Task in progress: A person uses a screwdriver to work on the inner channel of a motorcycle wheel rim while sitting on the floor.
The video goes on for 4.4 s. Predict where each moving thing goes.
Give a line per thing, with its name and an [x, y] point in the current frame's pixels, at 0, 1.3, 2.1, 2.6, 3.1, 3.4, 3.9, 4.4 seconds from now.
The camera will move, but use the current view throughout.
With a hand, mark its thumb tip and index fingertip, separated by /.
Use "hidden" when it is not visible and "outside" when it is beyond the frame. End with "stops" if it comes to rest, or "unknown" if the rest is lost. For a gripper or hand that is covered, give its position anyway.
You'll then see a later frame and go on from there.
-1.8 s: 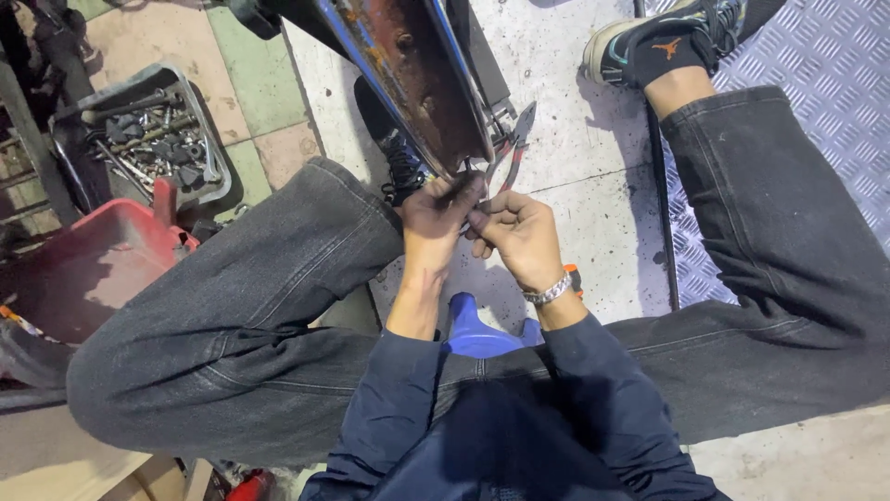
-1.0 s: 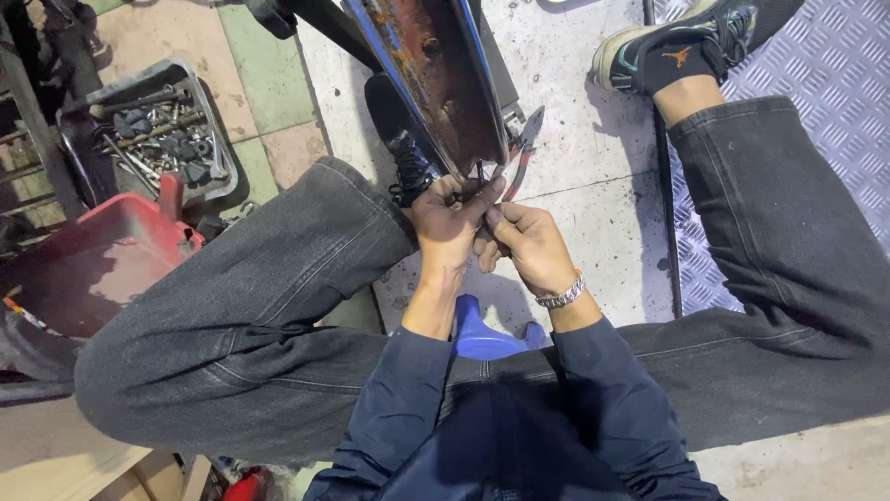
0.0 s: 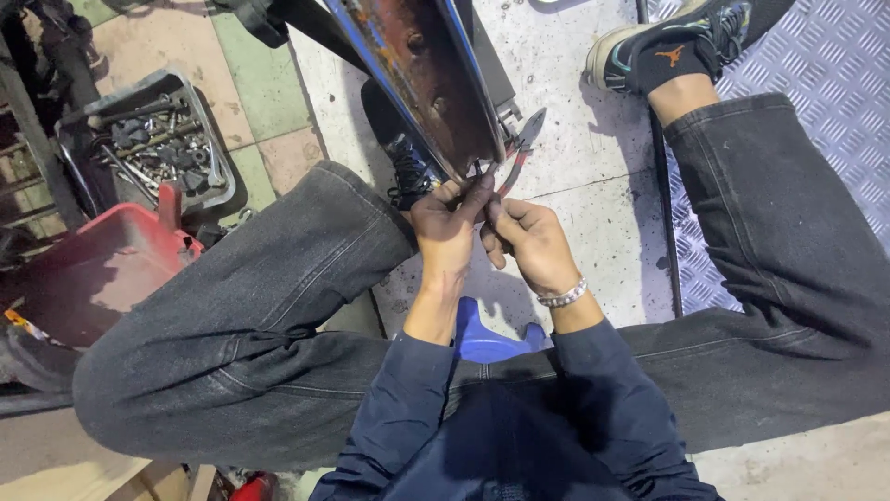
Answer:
rusty chrome motorcycle wheel rim: [426, 84] [409, 79] [410, 82] [408, 79] [406, 83] [395, 76] [402, 77] [392, 70]
thin dark screwdriver shaft: [483, 188] [484, 184] [484, 187] [483, 186] [488, 203] [490, 199] [498, 200] [494, 193]
left hand: [497, 176]/[490, 182] [491, 179]/[489, 188] [490, 178]/[482, 186] [487, 175]/[478, 182] [485, 179]/[486, 184] [483, 173]/[488, 181] [503, 160]/[501, 166] [498, 164]/[498, 176]
right hand: [491, 207]/[483, 223] [492, 208]/[477, 219] [493, 206]/[481, 222] [491, 206]/[478, 223] [501, 222]/[491, 223] [500, 209]/[487, 218] [501, 205]/[495, 201] [502, 198]/[496, 215]

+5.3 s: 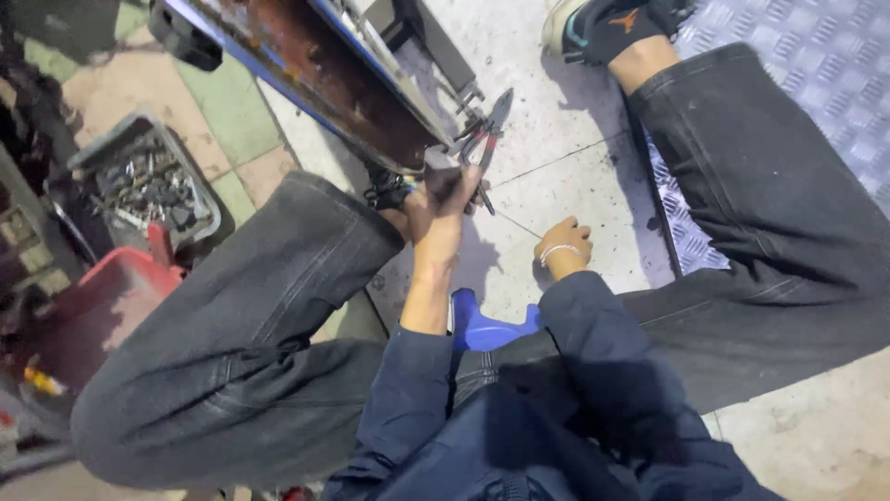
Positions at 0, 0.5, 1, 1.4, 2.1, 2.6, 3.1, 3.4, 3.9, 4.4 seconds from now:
rusty chrome motorcycle wheel rim: [331, 81] [358, 52] outside outside [360, 56] [352, 65] [352, 65] [359, 62] [351, 62] [349, 65]
orange and black screwdriver handle: hidden hidden [498, 209] [506, 218] [484, 218] [478, 219] stops
thin dark screwdriver shaft: [484, 198] [481, 196] [470, 184] [473, 187] [459, 184] [454, 181] stops
left hand: [475, 167]/[476, 175] [475, 164]/[476, 175] [457, 162]/[452, 161] [460, 157]/[454, 157] [451, 155]/[447, 156] [442, 146]/[441, 155] [442, 145]/[439, 158] [440, 162]/[441, 169] [441, 150]/[441, 162] [441, 150]/[443, 166]
right hand: [546, 242]/[573, 229] [532, 249]/[547, 241] [481, 217]/[477, 205] [496, 199]/[488, 202] [477, 193]/[468, 199] [474, 189]/[459, 194] [474, 187]/[461, 200] [490, 202]/[454, 221] [467, 208]/[457, 219] [449, 217]/[465, 200]

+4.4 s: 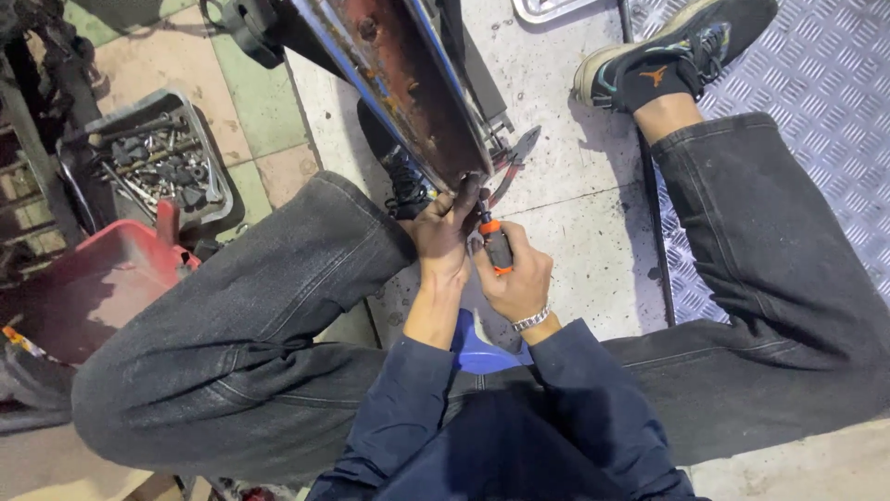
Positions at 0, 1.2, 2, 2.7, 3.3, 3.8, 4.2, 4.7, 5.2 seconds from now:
left hand: [477, 180]/[475, 195] [477, 181]/[472, 186] [474, 179]/[469, 185] [472, 180]/[470, 189] [471, 175]/[468, 181] [472, 167]/[475, 181] [464, 181]/[465, 187] [494, 179]/[481, 179] [490, 169]/[494, 181]
right hand: [474, 244]/[492, 231] [472, 236]/[479, 227] [470, 237]/[483, 226] [501, 230]/[488, 248] [479, 236]/[482, 221] [480, 238]/[493, 223] [480, 240]/[494, 220] [476, 234]/[491, 220] [495, 227]/[493, 217]

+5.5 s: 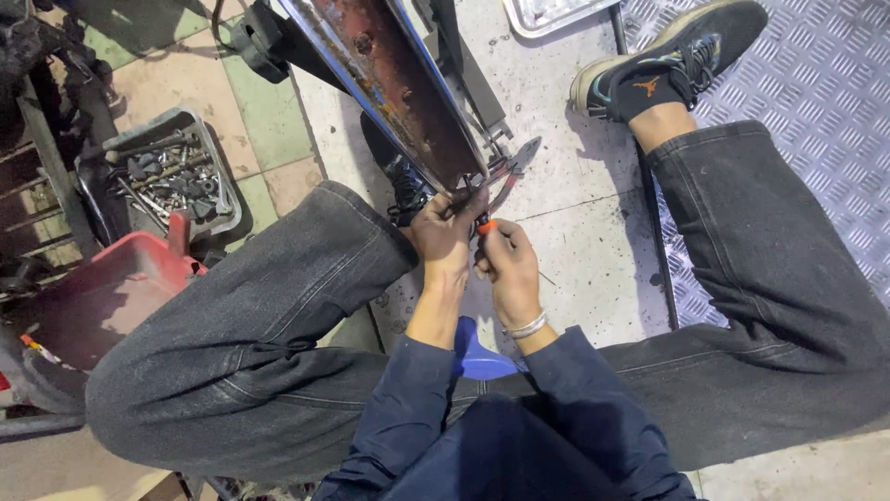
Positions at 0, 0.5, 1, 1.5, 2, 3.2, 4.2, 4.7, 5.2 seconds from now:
orange and black screwdriver handle: [494, 239] [495, 247] [509, 242] [504, 246] [501, 249] [491, 252] [517, 273] [520, 279] [511, 273]
left hand: [489, 192]/[473, 193] [491, 189]/[481, 188] [491, 181]/[488, 180] [494, 186]/[492, 185] [492, 185]/[485, 190] [488, 191]/[475, 189] [466, 191]/[461, 194] [475, 187]/[437, 169] [466, 185]/[437, 174]
right hand: [492, 231]/[490, 225] [509, 231]/[481, 228] [525, 223]/[501, 232] [517, 228]/[496, 239] [512, 230]/[483, 239] [503, 235]/[472, 234] [528, 254]/[505, 259] [529, 267]/[508, 261] [521, 253]/[494, 259]

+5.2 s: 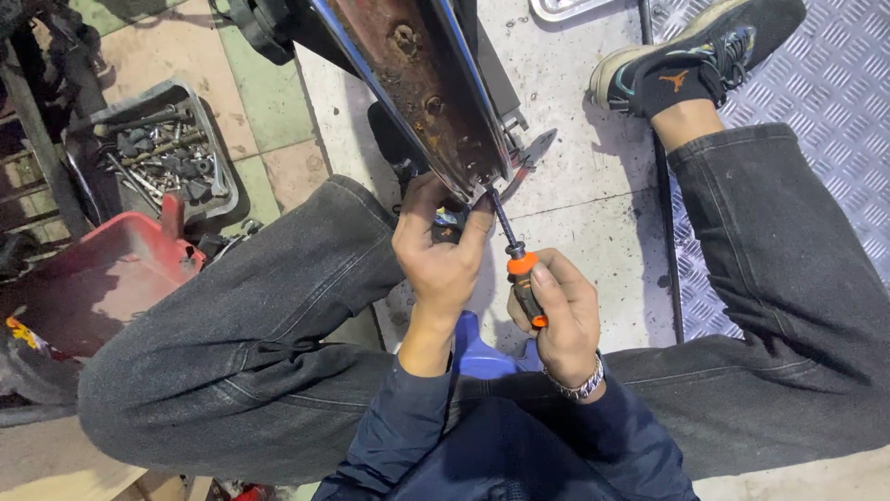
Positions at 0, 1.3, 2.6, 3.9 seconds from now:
orange and black screwdriver handle: [528, 288] [501, 301] [519, 297] [518, 296]
thin dark screwdriver shaft: [502, 218] [489, 203] [498, 217] [495, 211]
left hand: [488, 193]/[456, 181] [507, 213]/[494, 230] [506, 208]/[507, 220] [512, 213]/[496, 218]
right hand: [542, 269]/[511, 271] [514, 273]/[481, 268] [525, 282]/[496, 271] [533, 280]/[500, 267]

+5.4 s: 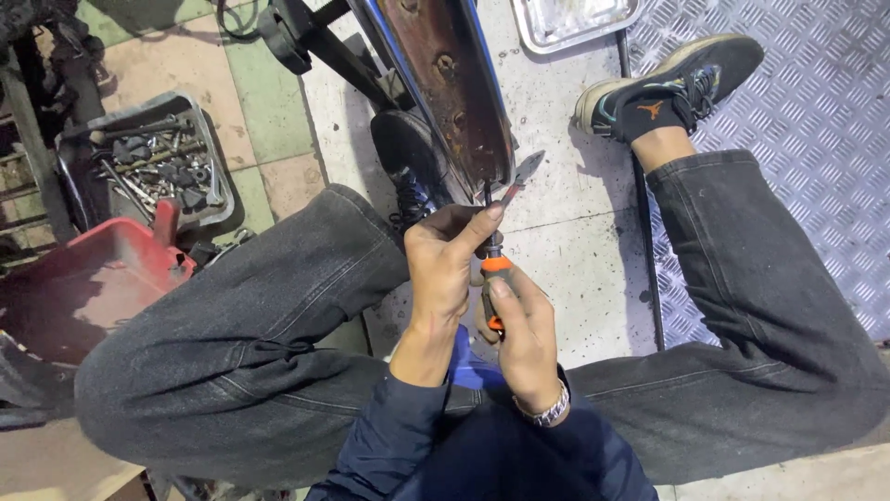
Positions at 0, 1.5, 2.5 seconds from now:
orange and black screwdriver handle: [496, 292] [513, 288] [516, 280]
right hand: [496, 278]/[472, 280] [518, 270]/[481, 280] [506, 280]/[500, 250]

